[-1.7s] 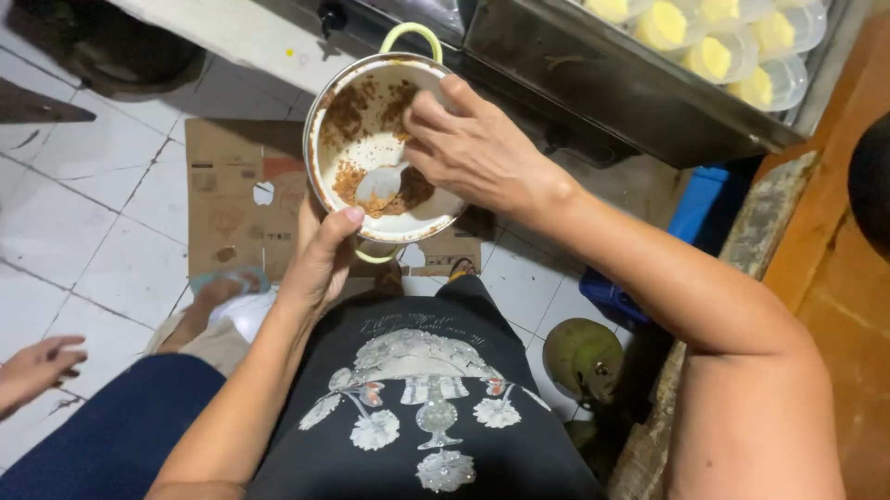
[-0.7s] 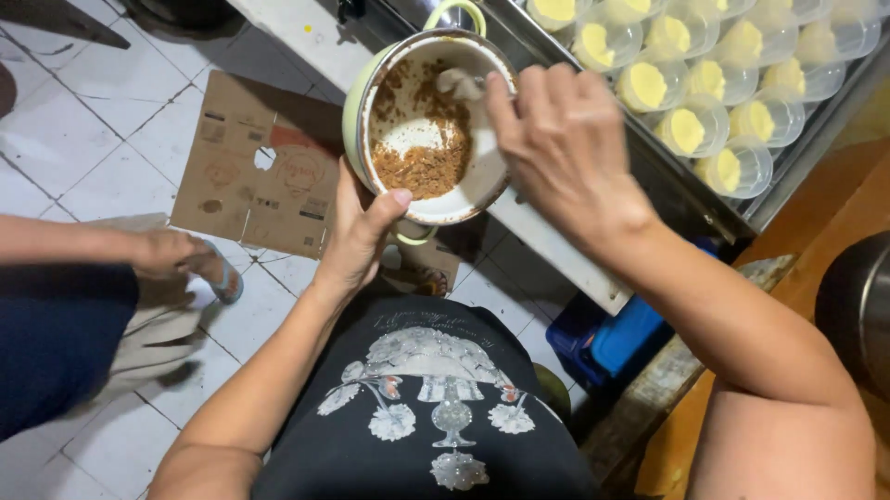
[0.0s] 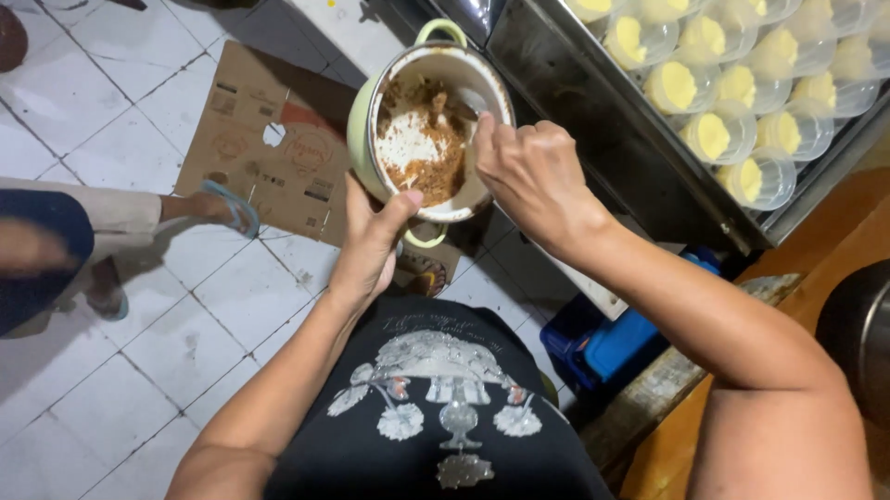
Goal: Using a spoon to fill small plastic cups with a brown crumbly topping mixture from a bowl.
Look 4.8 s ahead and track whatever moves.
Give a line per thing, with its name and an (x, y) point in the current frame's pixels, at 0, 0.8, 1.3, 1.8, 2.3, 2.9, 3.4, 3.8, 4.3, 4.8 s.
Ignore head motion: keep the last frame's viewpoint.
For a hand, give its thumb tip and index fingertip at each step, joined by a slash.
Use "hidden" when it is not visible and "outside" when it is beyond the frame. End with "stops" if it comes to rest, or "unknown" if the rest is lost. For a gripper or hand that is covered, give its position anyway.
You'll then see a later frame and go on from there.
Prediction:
pale green enamel pot with two handles: (432, 133) (520, 233) (656, 383) (688, 433) (686, 431) (672, 418) (684, 428) stops
metal spoon: (470, 114) (546, 238) (669, 407) (686, 431) (688, 426) (687, 423) (686, 421) (686, 420) (673, 420) (679, 427)
left hand: (432, 187)/(391, 141) (493, 258)/(487, 224) (626, 381)/(636, 368) (656, 429)/(659, 420) (644, 428)/(647, 422) (640, 411)/(633, 408) (648, 424)/(643, 422) (650, 424)/(637, 421) (650, 425)/(646, 415) (653, 426)/(650, 420)
right hand: (509, 145)/(489, 125) (558, 261)/(553, 258) (677, 437)/(682, 414) (678, 449)/(697, 449) (660, 427)/(699, 432) (672, 428)/(677, 421) (653, 426)/(695, 439) (682, 452)/(707, 437) (672, 443)/(700, 437) (681, 454)/(694, 442)

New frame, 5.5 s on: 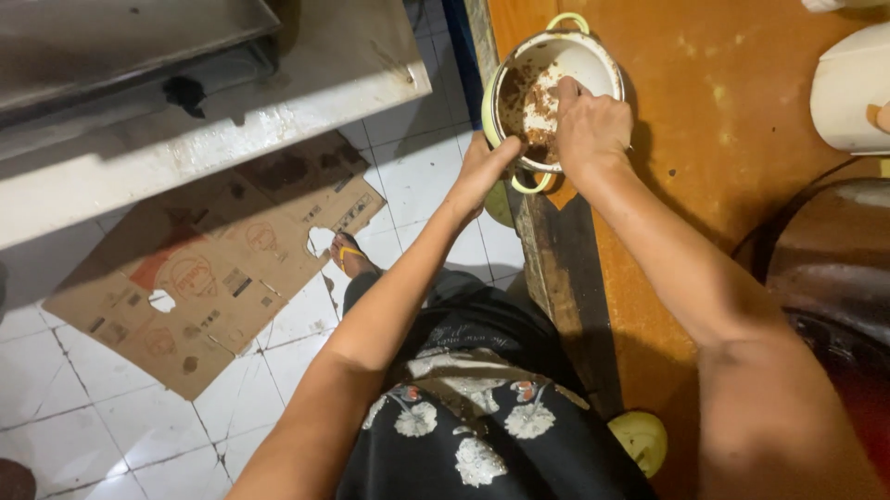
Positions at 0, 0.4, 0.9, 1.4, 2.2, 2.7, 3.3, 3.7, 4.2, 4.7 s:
pale green enamel pot with two handles: (553, 100) (551, 102) (547, 104) (553, 103) (550, 101) (551, 96) (551, 97) (550, 93) (569, 117) (571, 117)
metal spoon: (559, 94) (564, 115) (575, 101) (561, 120) (576, 119) (569, 128) (575, 106) (562, 110) (577, 113) (562, 122)
left hand: (522, 143)/(530, 135) (523, 138)/(533, 130) (520, 138)/(528, 131) (522, 140)/(528, 133) (517, 143)/(512, 148) (514, 125)/(521, 126) (515, 123)/(525, 126) (511, 118)/(513, 114) (534, 154)/(511, 155) (531, 156)/(525, 159)
right hand: (574, 126)/(581, 94) (597, 153)/(570, 92) (592, 130)/(582, 83) (582, 149)/(584, 117) (588, 123)/(566, 93) (587, 130)/(568, 117) (587, 137)/(602, 108) (575, 119)/(583, 109) (586, 146)/(590, 113) (571, 130)/(574, 122)

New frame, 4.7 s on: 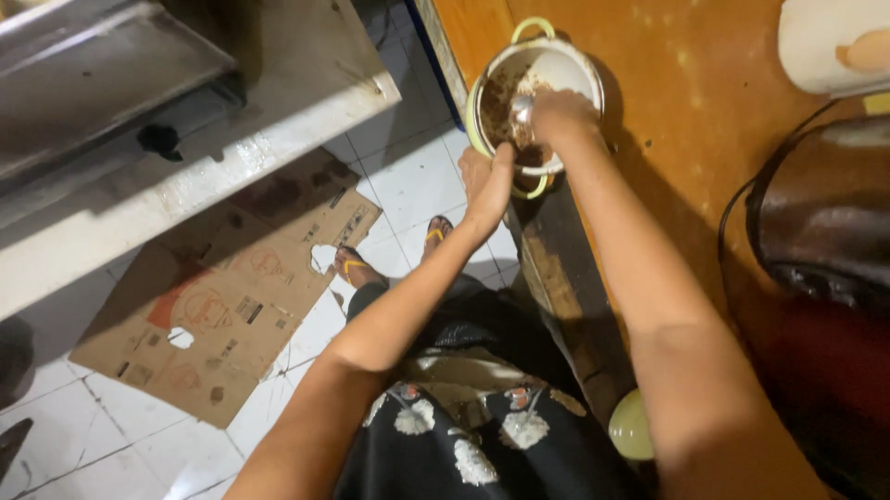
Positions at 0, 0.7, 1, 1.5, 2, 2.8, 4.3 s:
metal spoon: (534, 110) (550, 95) (574, 118) (542, 115) (534, 106) (553, 100) (532, 103)
left hand: (503, 150)/(500, 154) (507, 153)/(504, 163) (509, 148)/(510, 157) (508, 147)/(511, 151) (504, 148)/(509, 153) (501, 141)/(493, 144) (488, 120)/(469, 123)
right hand: (543, 117)/(546, 108) (561, 84)/(568, 90) (559, 115)/(559, 106) (549, 93)/(546, 101) (526, 116)/(545, 97) (525, 105)/(513, 107) (540, 109)/(539, 101)

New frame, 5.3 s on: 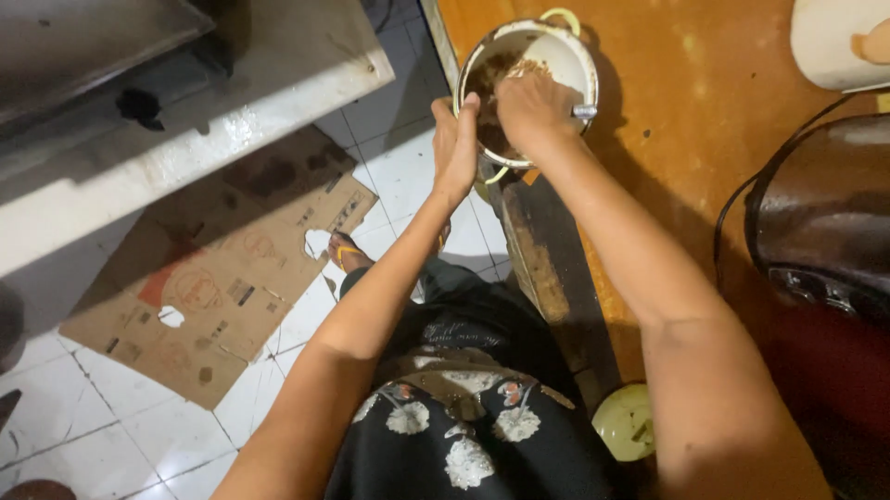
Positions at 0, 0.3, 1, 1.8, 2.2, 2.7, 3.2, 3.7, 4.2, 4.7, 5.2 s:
metal spoon: (552, 104) (566, 91) (538, 93) (539, 61) (545, 77) (541, 97) (533, 107) (530, 107) (564, 86) (550, 96) (537, 88)
left hand: (468, 98)/(463, 112) (474, 97)/(464, 107) (472, 94)/(465, 106) (470, 100)/(452, 49) (490, 104)/(479, 40) (468, 106)/(467, 35) (464, 113)/(476, 34) (466, 108)/(480, 26) (474, 106)/(495, 28) (475, 104)/(493, 35) (466, 103)/(489, 23)
right hand: (527, 101)/(514, 108) (558, 120)/(564, 132) (553, 85)/(548, 86) (570, 67)/(564, 56) (572, 98)/(565, 74) (568, 104)/(556, 108) (536, 106)/(537, 113) (557, 105)/(551, 107) (584, 78)/(575, 81) (579, 91)/(575, 92) (554, 82)/(553, 84)

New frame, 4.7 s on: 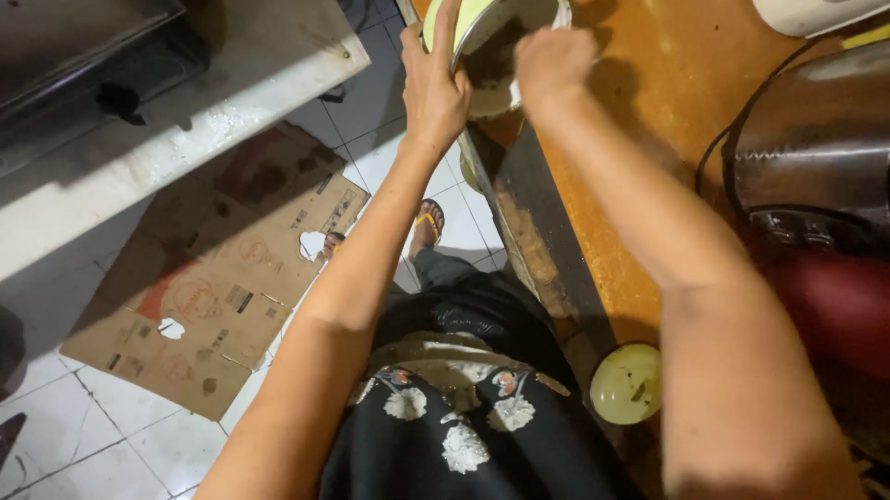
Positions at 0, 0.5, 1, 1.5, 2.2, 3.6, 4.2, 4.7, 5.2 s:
pale green enamel pot with two handles: (499, 47) (498, 38) (497, 40) (500, 37) (495, 31) (464, 54) (330, 87) (95, 164) outside
metal spoon: (520, 64) (507, 57) (506, 71) (507, 71) (511, 61) (479, 88) (366, 116) (168, 184) (64, 212)
left hand: (445, 72)/outside (435, 71)/outside (435, 63)/outside (434, 67)/outside (443, 63)/outside (410, 54)/(401, 12) (268, 101)/(253, 57) (16, 213)/outside outside
right hand: (547, 55)/(544, 58) (522, 49)/(522, 52) (500, 69)/(515, 67) (520, 56)/(522, 59) (524, 55)/(521, 44) (496, 102)/(519, 87) (381, 116)/(377, 100) (165, 157)/(168, 165) (48, 176)/(68, 183)

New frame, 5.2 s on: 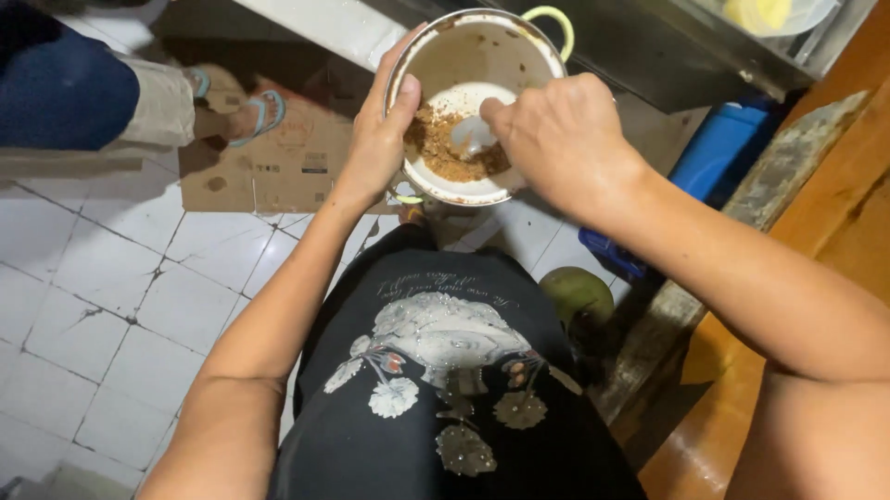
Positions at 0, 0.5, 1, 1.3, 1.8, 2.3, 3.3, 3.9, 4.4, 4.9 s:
pale green enamel pot with two handles: (476, 107) (461, 94) (462, 77) (459, 55) outside outside outside outside outside outside
metal spoon: (489, 131) (445, 105) (465, 123) (451, 89) (422, 12) (419, 0) (400, 48) (442, 10) (432, 24) outside
left hand: (414, 78)/(421, 31) (389, 67)/(399, 18) (379, 53)/outside (383, 21)/outside outside outside outside outside outside outside
right hand: (523, 113)/(519, 124) (456, 83)/(476, 109) (492, 109)/(487, 119) (463, 55)/(498, 94) outside outside (401, 40)/(427, 26) (478, 6)/outside outside/(461, 4) outside

